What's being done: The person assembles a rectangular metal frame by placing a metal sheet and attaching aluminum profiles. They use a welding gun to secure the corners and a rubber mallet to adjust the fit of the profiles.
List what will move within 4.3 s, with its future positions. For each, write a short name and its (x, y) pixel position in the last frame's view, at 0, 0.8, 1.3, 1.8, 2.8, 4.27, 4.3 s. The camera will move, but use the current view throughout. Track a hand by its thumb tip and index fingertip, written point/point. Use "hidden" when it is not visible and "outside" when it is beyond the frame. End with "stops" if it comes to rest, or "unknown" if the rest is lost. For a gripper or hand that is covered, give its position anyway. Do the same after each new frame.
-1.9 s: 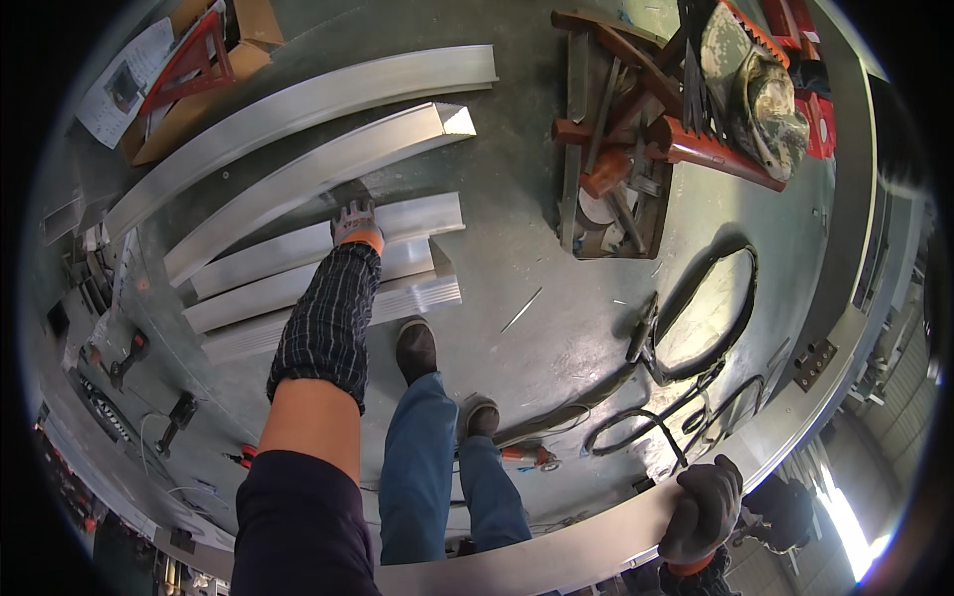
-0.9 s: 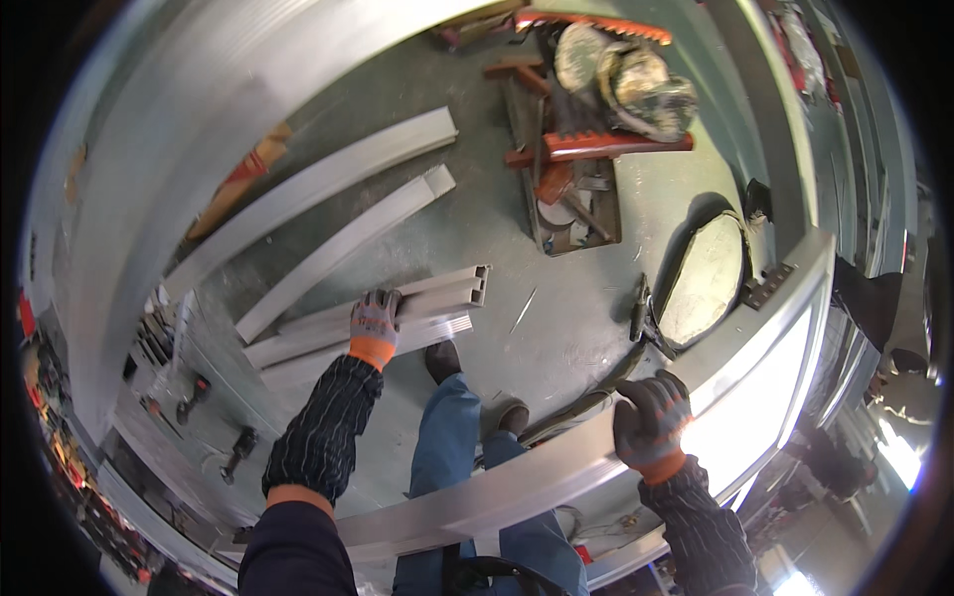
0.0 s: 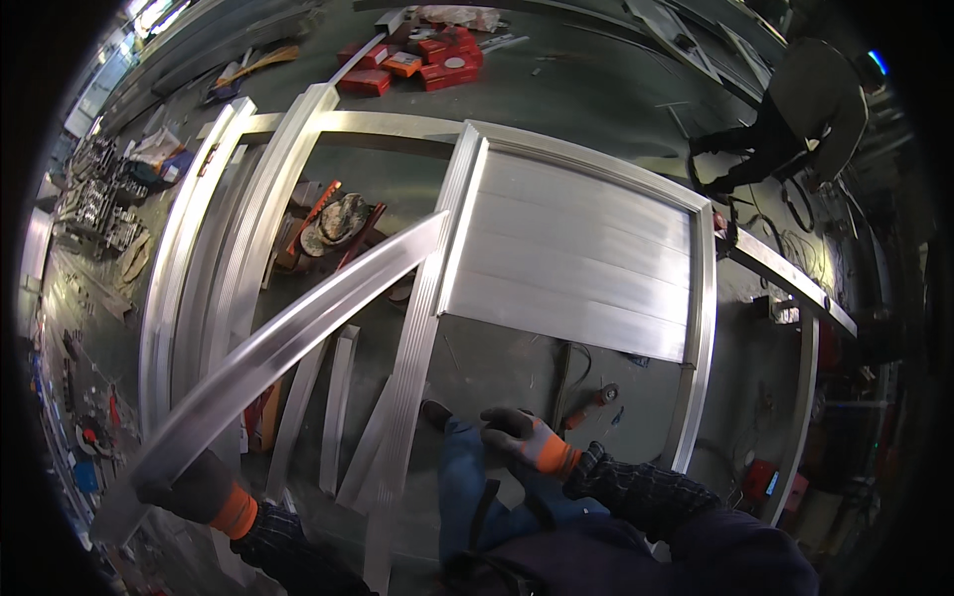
ribbed aluminum profile: (276, 343) (544, 425) (565, 405) (562, 389) (578, 372) (572, 383) (572, 383)
left hand: (179, 433)/(146, 444) (411, 381)/(444, 373) (508, 363)/(504, 370) (502, 348)/(496, 351) (494, 325)/(484, 335) (484, 336)/(479, 341) (484, 336)/(480, 341)
right hand: (487, 438)/(483, 415) (644, 447)/(631, 448) (662, 437)/(654, 436) (651, 414)/(642, 415) (642, 376)/(630, 380) (628, 387)/(615, 390) (628, 387)/(614, 390)

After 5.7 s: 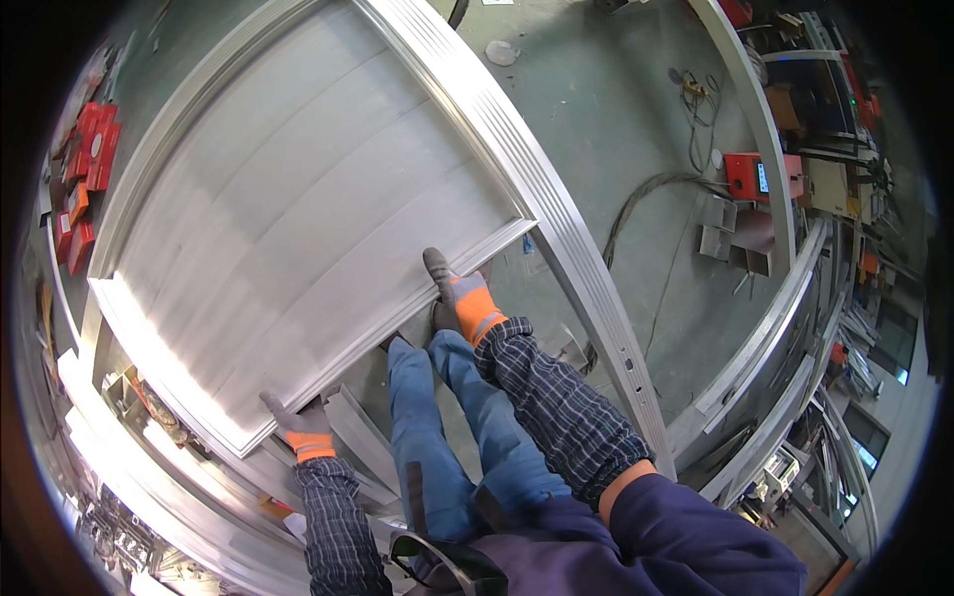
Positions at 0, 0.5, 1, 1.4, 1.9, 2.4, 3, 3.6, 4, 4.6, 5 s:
ribbed aluminum profile: (388, 328) (348, 350) (307, 385) (331, 357) (339, 351) (347, 340) (303, 390) (267, 472) stops
left hand: (260, 394)/(277, 371) (282, 370)/(296, 358) (293, 343)/(322, 342) (250, 427)/(231, 429) (245, 417)/(215, 431) (241, 415)/(214, 429) (235, 413)/(217, 425) (225, 412)/(215, 412) (286, 517)/(285, 522) (326, 528)/(332, 526) (307, 489)/(308, 478)
right hand: (428, 256)/(436, 261) (461, 232)/(452, 240) (347, 302)/(345, 312) (377, 273)/(369, 283) (378, 277)/(379, 280) (385, 287)/(397, 271) (336, 304)/(336, 322) (257, 383)/(274, 395) (254, 521)/(273, 512) (238, 542)/(227, 549) (242, 550)/(229, 551)

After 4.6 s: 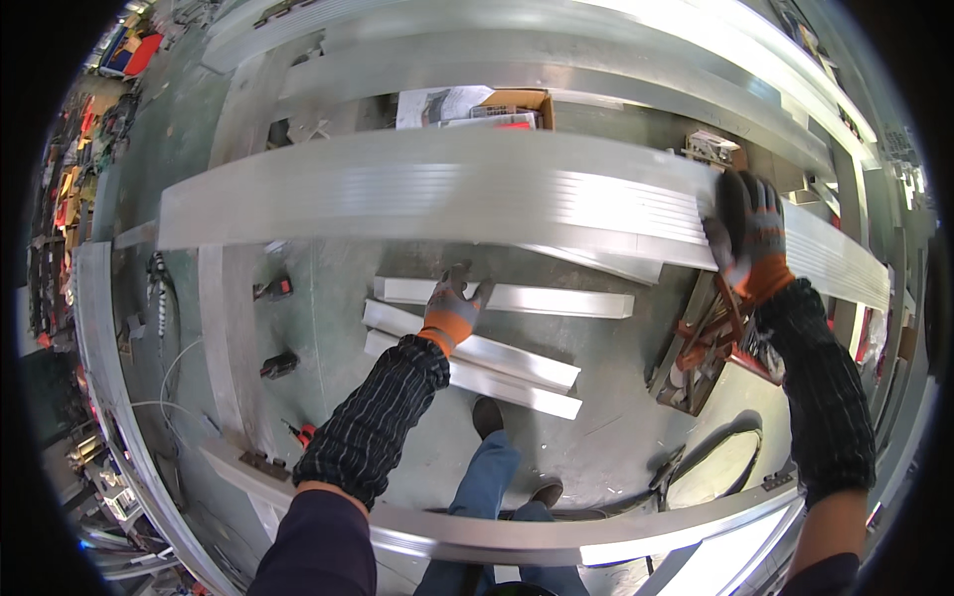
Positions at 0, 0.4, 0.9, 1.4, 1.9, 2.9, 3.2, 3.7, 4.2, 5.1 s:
red triangle square: (514, 161) (514, 161) (502, 144) (511, 152) (498, 202) (501, 157) stops
left hand: (486, 284)/(466, 268) (513, 222)/(518, 232) (542, 176)/(545, 186) (548, 203)/(548, 202) (525, 264)/(526, 265) (534, 206)/(535, 208) (545, 216)/(544, 220) (540, 345)/(541, 337) (569, 491)/(587, 462) (678, 515)/(715, 473)
right hand: (712, 223)/(731, 174) (714, 233)/(732, 178) (717, 234)/(734, 179) (721, 236)/(740, 183) (722, 239)/(739, 184) (722, 236)/(741, 183) (718, 235)/(735, 181) (710, 220)/(731, 189) (653, 542)/(706, 511) (649, 581)/(644, 569)

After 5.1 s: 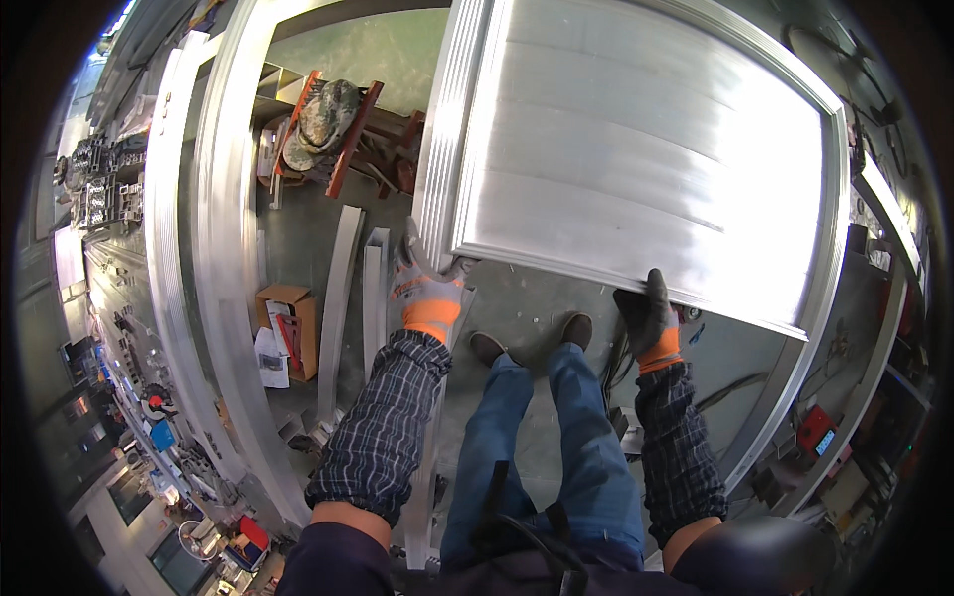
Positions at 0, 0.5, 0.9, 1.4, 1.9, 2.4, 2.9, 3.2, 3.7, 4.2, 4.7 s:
welding gun with sleeved hose: hidden hidden hidden (674, 247) (674, 247) (674, 247) (674, 247) (674, 247) (629, 212) (662, 261) (700, 439)
thin black power cord: hidden hidden hidden (684, 287) (684, 287) (684, 287) (653, 289) (656, 315) (704, 370) stops
left hand: (475, 261)/(404, 225) (433, 251)/(384, 224) (407, 240)/(377, 209) (476, 357)/(462, 325) (531, 444)/(525, 417) (542, 452)/(545, 431) (573, 356)/(576, 339) (595, 224)/(578, 202) (577, 186)/(585, 155) (587, 214)/(592, 194) (568, 434)/(581, 410)
right hand: (655, 273)/(639, 271) (610, 328)/(607, 320) (591, 424)/(589, 431) (592, 459)/(585, 459) (594, 459)/(592, 459) (605, 348)/(618, 347) (594, 340)/(604, 336) (624, 362)/(619, 366) (691, 429)/(692, 441) (634, 388)/(640, 386) (590, 428)/(608, 397)

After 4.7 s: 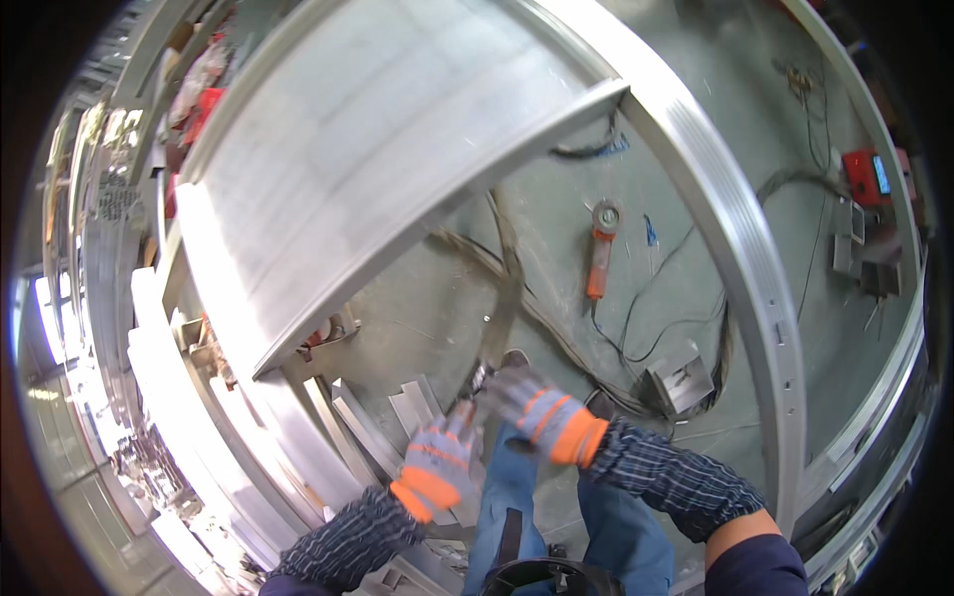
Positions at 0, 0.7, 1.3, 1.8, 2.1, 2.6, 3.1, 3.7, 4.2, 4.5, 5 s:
welding gun with sleeved hose: (471, 395) hidden hidden (64, 274) (154, 212) (186, 219) (196, 223) (207, 222) stops
left hand: (478, 465)/(474, 430) outside unknown
right hand: (517, 440)/(484, 398) outside unknown

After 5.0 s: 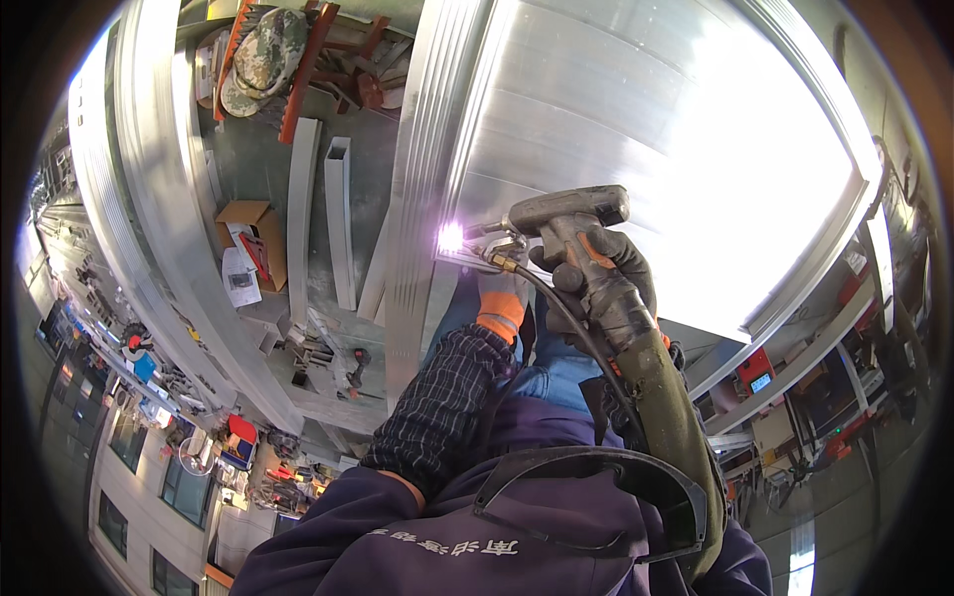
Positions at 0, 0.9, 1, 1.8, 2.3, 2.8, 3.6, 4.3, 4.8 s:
welding gun with sleeved hose: (568, 219) (566, 220) (567, 220) (604, 219) (759, 333) (798, 373) (795, 363) (764, 317) (759, 312)
left hand: (517, 254)/(519, 243) (516, 255)/(518, 245) (516, 259)/(517, 250) (478, 245)/(467, 232) (589, 266)/(590, 270) (666, 276)/(666, 279) (669, 284)/(668, 286) (687, 293)/(686, 298) (690, 297)/(690, 302)
right hand: (603, 235)/(557, 237) (602, 227)/(561, 231) (603, 229)/(562, 232) (645, 239)/(588, 238) (770, 356)/(749, 361) (804, 394)/(787, 377) (803, 389)/(781, 400) (773, 360)/(765, 347) (774, 335)/(760, 353)

